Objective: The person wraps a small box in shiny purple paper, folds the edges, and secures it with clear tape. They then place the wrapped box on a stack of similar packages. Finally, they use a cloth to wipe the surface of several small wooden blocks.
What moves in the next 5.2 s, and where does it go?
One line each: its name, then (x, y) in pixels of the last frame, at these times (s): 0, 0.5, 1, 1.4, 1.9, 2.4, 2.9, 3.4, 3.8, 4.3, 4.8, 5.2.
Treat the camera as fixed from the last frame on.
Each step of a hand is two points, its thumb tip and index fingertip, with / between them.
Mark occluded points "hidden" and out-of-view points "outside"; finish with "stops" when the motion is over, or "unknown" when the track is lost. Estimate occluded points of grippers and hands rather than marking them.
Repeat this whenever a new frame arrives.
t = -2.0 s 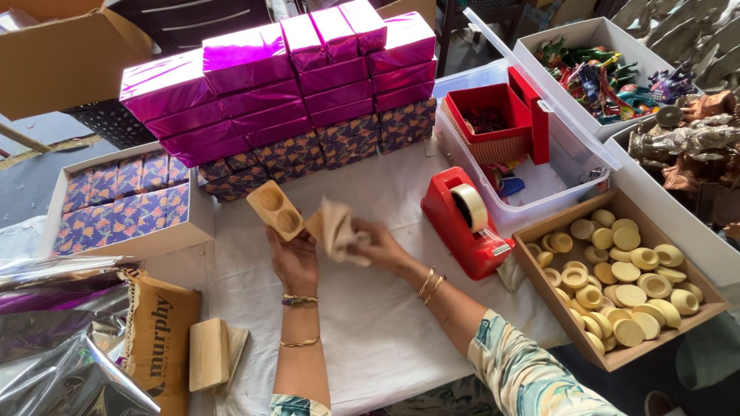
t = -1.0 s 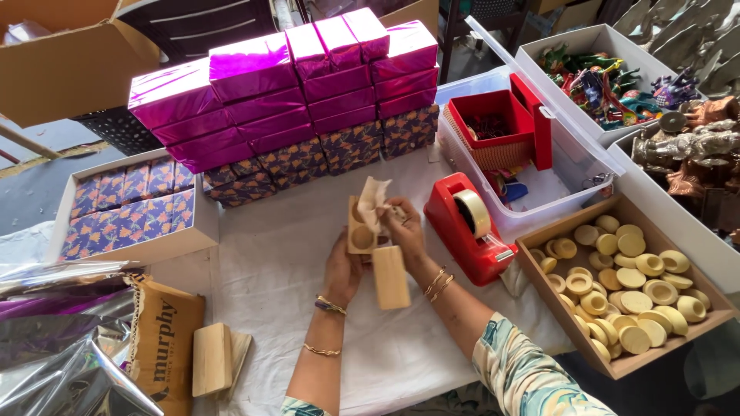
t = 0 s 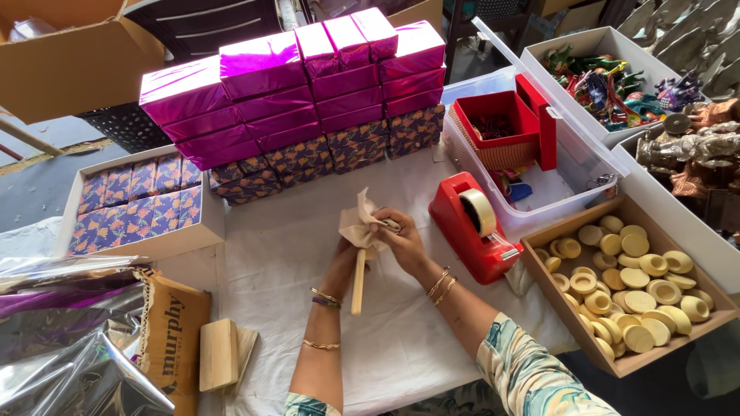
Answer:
small wooden box with swivel lid: (361, 257) (346, 259) (382, 238) (357, 236) (340, 215) (376, 225) (338, 205) (360, 212) (315, 210) (321, 206) (353, 208) (294, 208)
beige wiping cloth: (361, 223) (332, 224) (369, 196) (361, 209) (358, 203) (377, 181) (363, 209) (373, 196) (331, 242) (330, 235) (341, 220) (326, 254)
left hand: (361, 239)/(366, 230) (337, 237)/(352, 229) (379, 240)/(388, 228) (356, 235)/(356, 211) (341, 226)/(344, 208) (377, 235)/(373, 215) (334, 226)/(332, 210) (363, 225)/(357, 211) (295, 233)/(301, 215) (309, 229)/(308, 211) (336, 231)/(335, 210) (285, 233)/(289, 215)
right hand: (375, 228)/(373, 222) (362, 238)/(358, 227) (387, 211)/(383, 202) (364, 229)/(366, 223) (371, 221)/(360, 225) (393, 207)/(377, 204) (369, 220)/(363, 215) (389, 207)/(383, 209) (341, 267)/(336, 257) (345, 260)/(336, 250) (356, 253)/(344, 239) (338, 278)/(329, 271)

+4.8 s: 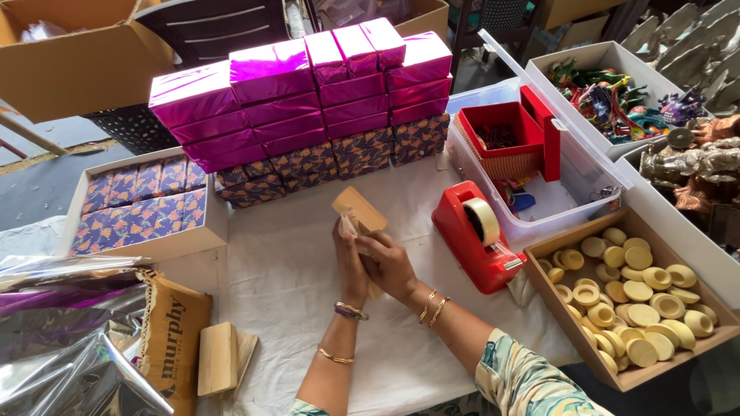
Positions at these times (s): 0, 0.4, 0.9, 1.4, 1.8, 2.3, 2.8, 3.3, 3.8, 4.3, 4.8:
small wooden box with swivel lid: (360, 213) (300, 212) (303, 213) (345, 215) (289, 214) (380, 229) (373, 232) (330, 212) (373, 210) (335, 235) (332, 251)
beige wiping cloth: (348, 225) (332, 258) (336, 259) (345, 230) (339, 269) (393, 219) (394, 255) (360, 239) (391, 248) (373, 268) (348, 248)
left hand: (343, 236)/(342, 215) (291, 237)/(295, 219) (294, 237)/(299, 218) (332, 234)/(334, 218) (300, 228)/(284, 219) (384, 241)/(376, 223) (380, 250)/(368, 228) (342, 227)/(318, 215) (359, 233)/(342, 215) (289, 234)/(280, 215) (322, 228)/(283, 226)
right hand: (362, 258)/(351, 244) (344, 283)/(335, 276) (346, 277)/(338, 269) (356, 257)/(343, 237) (351, 273)/(344, 266) (388, 215)/(383, 206) (387, 216)/(377, 218) (358, 246)/(355, 226) (388, 217)/(383, 216) (365, 238)/(360, 236) (344, 277)/(348, 246)

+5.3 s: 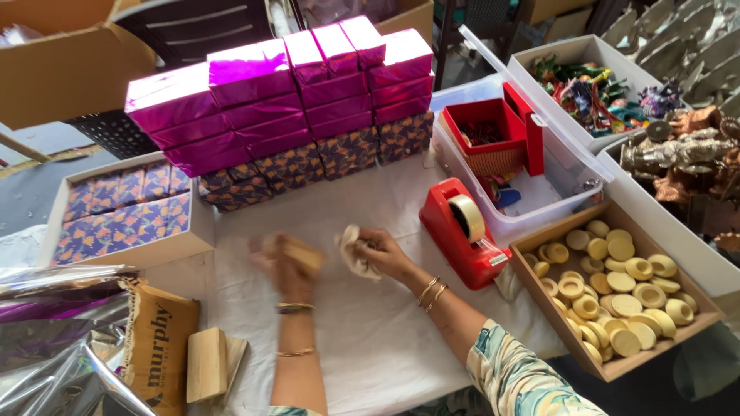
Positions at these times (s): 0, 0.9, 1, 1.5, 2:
small wooden box with swivel lid: (296, 254) (332, 247) (350, 247) (334, 248) (322, 241)
beige wiping cloth: (355, 252) (341, 240) (356, 233) (340, 239) (342, 241)
left hand: (285, 234)/(283, 232) (306, 239)/(329, 229) (332, 237)/(347, 228) (336, 241)/(347, 234) (330, 233)/(322, 227)
right hand: (349, 254)/(345, 254) (352, 257)/(333, 232) (360, 245)/(345, 216) (349, 262)/(333, 240) (348, 256)/(344, 227)

